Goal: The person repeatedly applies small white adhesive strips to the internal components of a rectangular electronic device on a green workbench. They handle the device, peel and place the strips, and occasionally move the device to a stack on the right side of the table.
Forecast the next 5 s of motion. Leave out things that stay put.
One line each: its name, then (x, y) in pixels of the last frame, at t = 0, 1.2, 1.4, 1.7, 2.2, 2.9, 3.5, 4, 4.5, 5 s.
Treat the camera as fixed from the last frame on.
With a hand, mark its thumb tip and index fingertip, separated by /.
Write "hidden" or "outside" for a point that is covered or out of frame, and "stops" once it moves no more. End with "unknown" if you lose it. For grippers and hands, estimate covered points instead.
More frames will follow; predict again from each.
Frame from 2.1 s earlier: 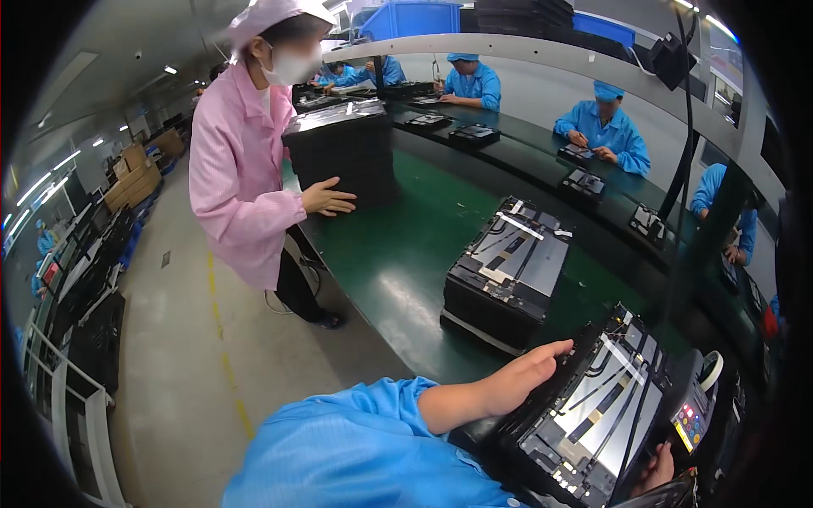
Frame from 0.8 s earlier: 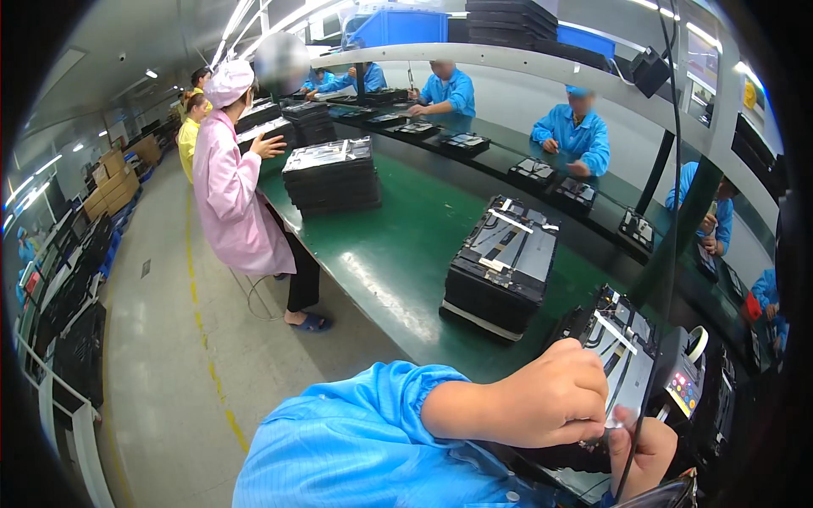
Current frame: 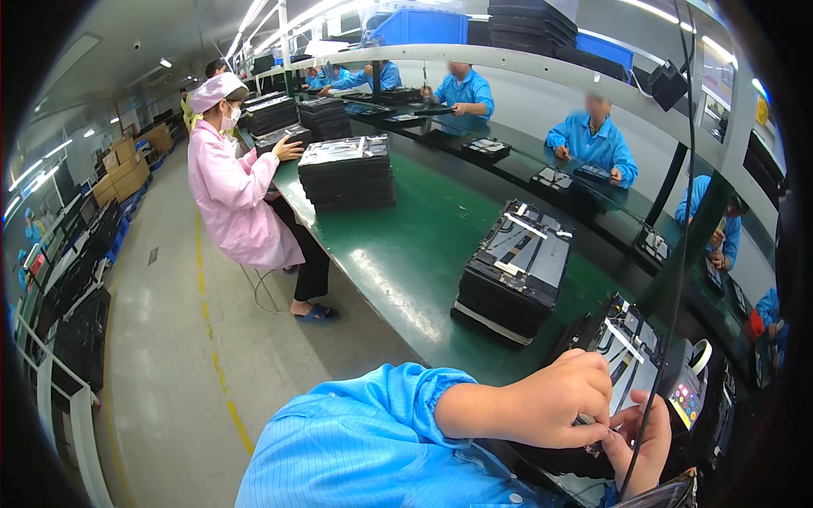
small white adhesive strip: hidden (650, 291) (633, 284) (623, 275) (638, 273) (617, 318) (621, 320) (624, 309) stops
small white adhesive strip: hidden (642, 277) (623, 271) (614, 267) (648, 270) (639, 285) (639, 284) (644, 305) (613, 371) (666, 377)
left hand: (596, 437)/(594, 427) (586, 320)/(601, 314) (585, 330)/(602, 322) (585, 335)/(603, 323) (583, 328)/(610, 323) (585, 333)/(609, 325) (585, 334)/(612, 326) (584, 335)/(611, 326) (600, 373)/(618, 346) (640, 379)/(655, 360)
right hand: (603, 434)/(636, 392) (632, 338)/(648, 284) (630, 321)/(628, 275) (621, 314)/(621, 273) (630, 313)/(644, 272) (625, 318)/(629, 290) (625, 320)/(633, 298) (634, 333)/(635, 304) (617, 379)/(623, 368) (673, 387)/(673, 384)

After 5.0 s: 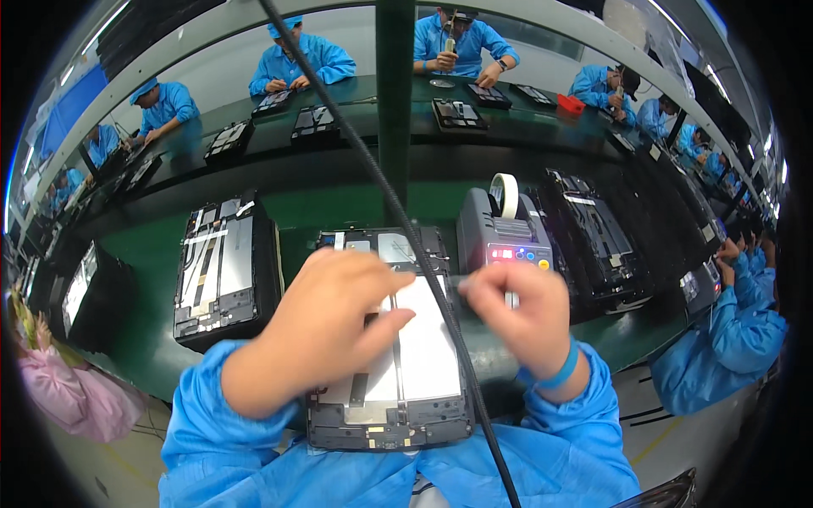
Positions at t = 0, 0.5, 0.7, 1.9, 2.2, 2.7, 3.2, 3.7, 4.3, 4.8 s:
black and silver tablet assembly: (387, 337) (387, 337) (387, 337) (387, 337) (387, 337) (289, 282) (214, 257) stops
small white adhesive strip: (451, 282) (449, 198) (418, 201) (428, 259) (425, 257) (325, 177) (245, 195) stops
small white adhesive strip: hidden hidden hidden hidden hidden hidden hidden (509, 298) (378, 363) (416, 312)
small white adhesive strip: hidden hidden hidden hidden hidden hidden hidden (517, 298) (463, 298) (387, 296)
left hand: (405, 322)/(409, 287) (401, 291)/(415, 266) (397, 291)/(415, 266) (409, 270)/(408, 241) (387, 260)/(377, 216) (192, 361)/(215, 254) (132, 274)/(152, 248) (311, 363)/(306, 322) (371, 377)/(363, 364) (356, 355)/(346, 341)
right hand: (470, 289)/(469, 284) (451, 239)/(456, 218) (426, 254)/(431, 217) (432, 250)/(460, 240) (447, 247)/(460, 242) (344, 325)/(354, 237) (273, 263)/(294, 218) (524, 291)/(514, 303) (394, 361)/(396, 359) (379, 328)/(380, 320)

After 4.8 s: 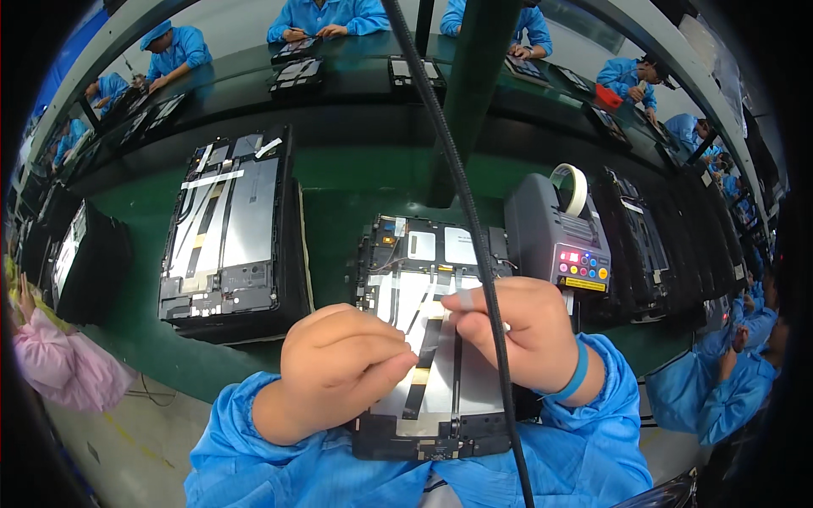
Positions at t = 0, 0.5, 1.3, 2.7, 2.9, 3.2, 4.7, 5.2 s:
small white adhesive strip: (503, 326) (364, 236) (401, 240) (413, 234) (405, 234) (405, 234) (405, 234) hidden
small white adhesive strip: (464, 301) (381, 229) (407, 216) (430, 212) (440, 174) (440, 227) (491, 353) (532, 317)
left hand: (417, 367)/(409, 353) (379, 305)/(373, 266) (391, 307)/(396, 259) (402, 307)/(402, 261) (396, 304)/(399, 259) (392, 310)/(400, 256) (474, 363)/(479, 354) (521, 324)/(524, 309)
right hand: (452, 340)/(451, 329) (410, 266)/(408, 257) (418, 236)/(418, 225) (425, 232)/(438, 223) (436, 226)/(427, 199) (452, 256)/(422, 238) (503, 356)/(505, 336) (543, 321)/(541, 315)

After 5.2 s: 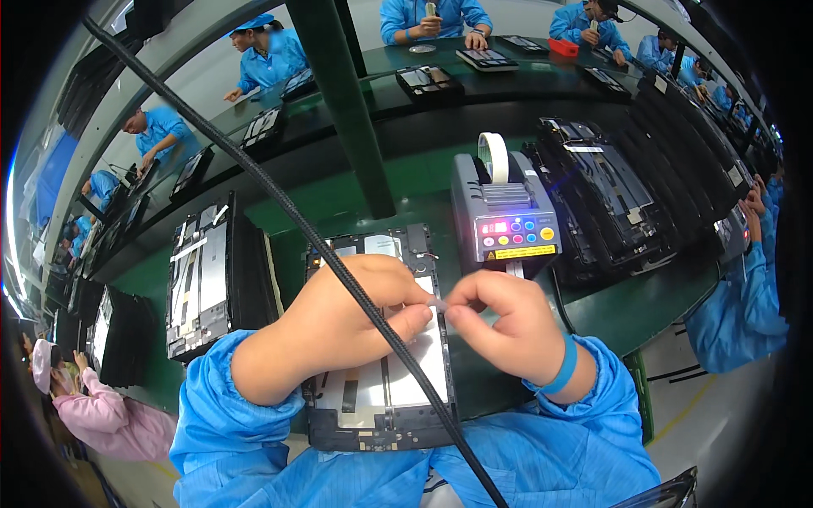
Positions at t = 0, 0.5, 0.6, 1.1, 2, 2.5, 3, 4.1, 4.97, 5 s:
black and silver tablet assembly: (379, 340) (379, 340) (379, 340) (379, 340) (379, 340) (379, 340) (379, 340) (179, 276) (194, 265) (193, 265)
small white adhesive strip: hidden hidden hidden hidden hidden hidden hidden (165, 229) (181, 215) (180, 214)
small white adhesive strip: (438, 304) (456, 195) (433, 196) (410, 205) (409, 243) (408, 262) (417, 258) (190, 214) (225, 191) (223, 191)
left hand: (419, 313)/(425, 297) (403, 284)/(419, 255) (395, 287)/(411, 256) (398, 305)/(411, 265) (393, 302)/(406, 259) (397, 268)/(402, 262) (404, 264)/(394, 251) (134, 313)/(153, 273) (292, 349)/(296, 321) (295, 351)/(294, 325)
right hand: (455, 305)/(456, 298) (459, 251)/(458, 211) (455, 254)/(445, 210) (455, 261)/(423, 212) (441, 273)/(422, 249) (416, 253)/(434, 259) (428, 259)/(447, 231) (213, 267)/(243, 218) (448, 391)/(432, 356) (454, 388)/(441, 355)

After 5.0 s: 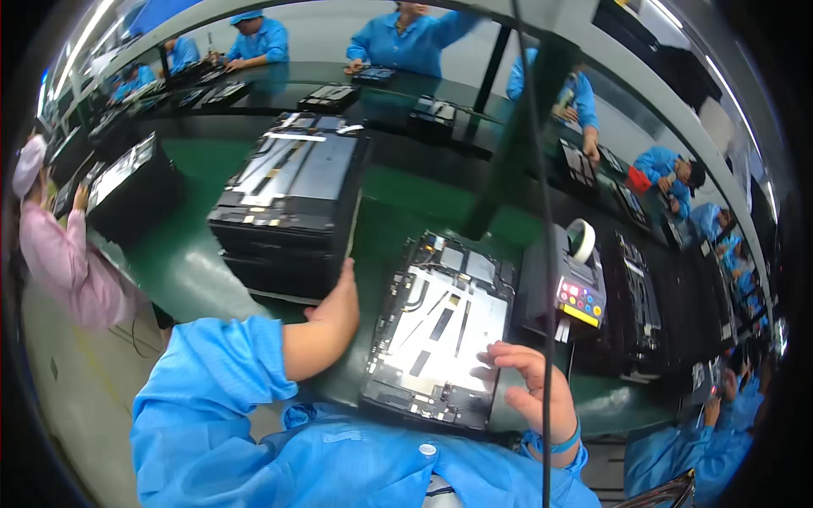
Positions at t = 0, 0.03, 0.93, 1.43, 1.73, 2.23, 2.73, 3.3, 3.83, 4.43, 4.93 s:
black and silver tablet assembly: (292, 171) (290, 171) (240, 169) (165, 170) (151, 167) (194, 154) stops
stack of black tablet assemblies: (290, 231) (285, 230) (249, 214) (179, 206) (167, 201) (197, 190) stops
small white adhesive strip: (290, 121) (289, 118) (258, 119) hidden hidden hidden hidden hidden hidden hidden hidden
small white adhesive strip: (349, 130) (347, 128) (300, 135) (210, 136) hidden hidden hidden hidden hidden hidden hidden
small white adhesive strip: hidden hidden hidden hidden hidden (557, 329) (458, 362) (443, 320) (430, 303) (422, 232) (436, 228)
small white adhesive strip: hidden hidden hidden hidden hidden (560, 331) (522, 327) (452, 316) (465, 290) (439, 224) (449, 216)
left hand: (322, 304)/(338, 282) (324, 308)/(333, 284) (319, 237)/(322, 217) (237, 225)/(244, 207) (236, 234)/(242, 213) (355, 321)/(381, 311) (432, 376)/(443, 345) (430, 343)/(427, 329) (424, 337)/(419, 315) (411, 290)/(416, 268) (410, 290)/(423, 268)
right hand: (501, 394)/(497, 361) (506, 393)/(503, 364) (515, 379)/(512, 361) (518, 374)/(515, 355) (538, 364)/(538, 349) (555, 335)/(544, 342) (468, 374)/(470, 370) (452, 330)/(457, 320) (443, 321)/(446, 301) (440, 264)/(440, 236) (447, 258)/(451, 242)

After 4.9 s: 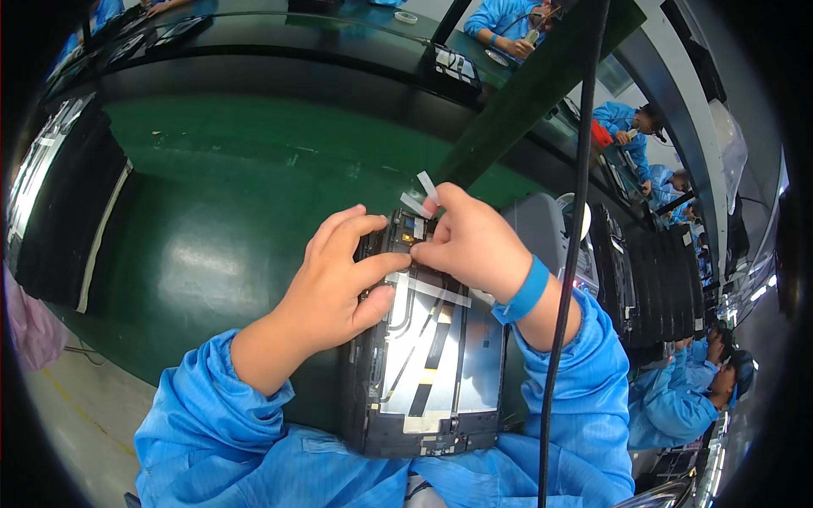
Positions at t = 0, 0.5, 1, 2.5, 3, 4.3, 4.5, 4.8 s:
small white adhesive strip: (414, 204) (410, 260) (416, 253) (425, 235) (425, 235) (425, 235) (425, 235) hidden
small white adhesive strip: (428, 185) (434, 193) (420, 216) (495, 371) (535, 288) (502, 255) (521, 246) (511, 268)
left hand: (382, 292)/(396, 261) (389, 291)/(399, 263) (386, 291)/(402, 265) (476, 392)/(484, 374) (484, 299)/(502, 276) (466, 305)/(484, 285) (475, 313)/(491, 285) (468, 305)/(488, 276)
right hand: (426, 243)/(429, 219) (422, 246)/(431, 224) (421, 238)/(433, 242) (495, 378)/(505, 355) (530, 320)/(532, 302) (511, 306)/(514, 265) (513, 305)/(523, 261) (527, 285)/(531, 273)

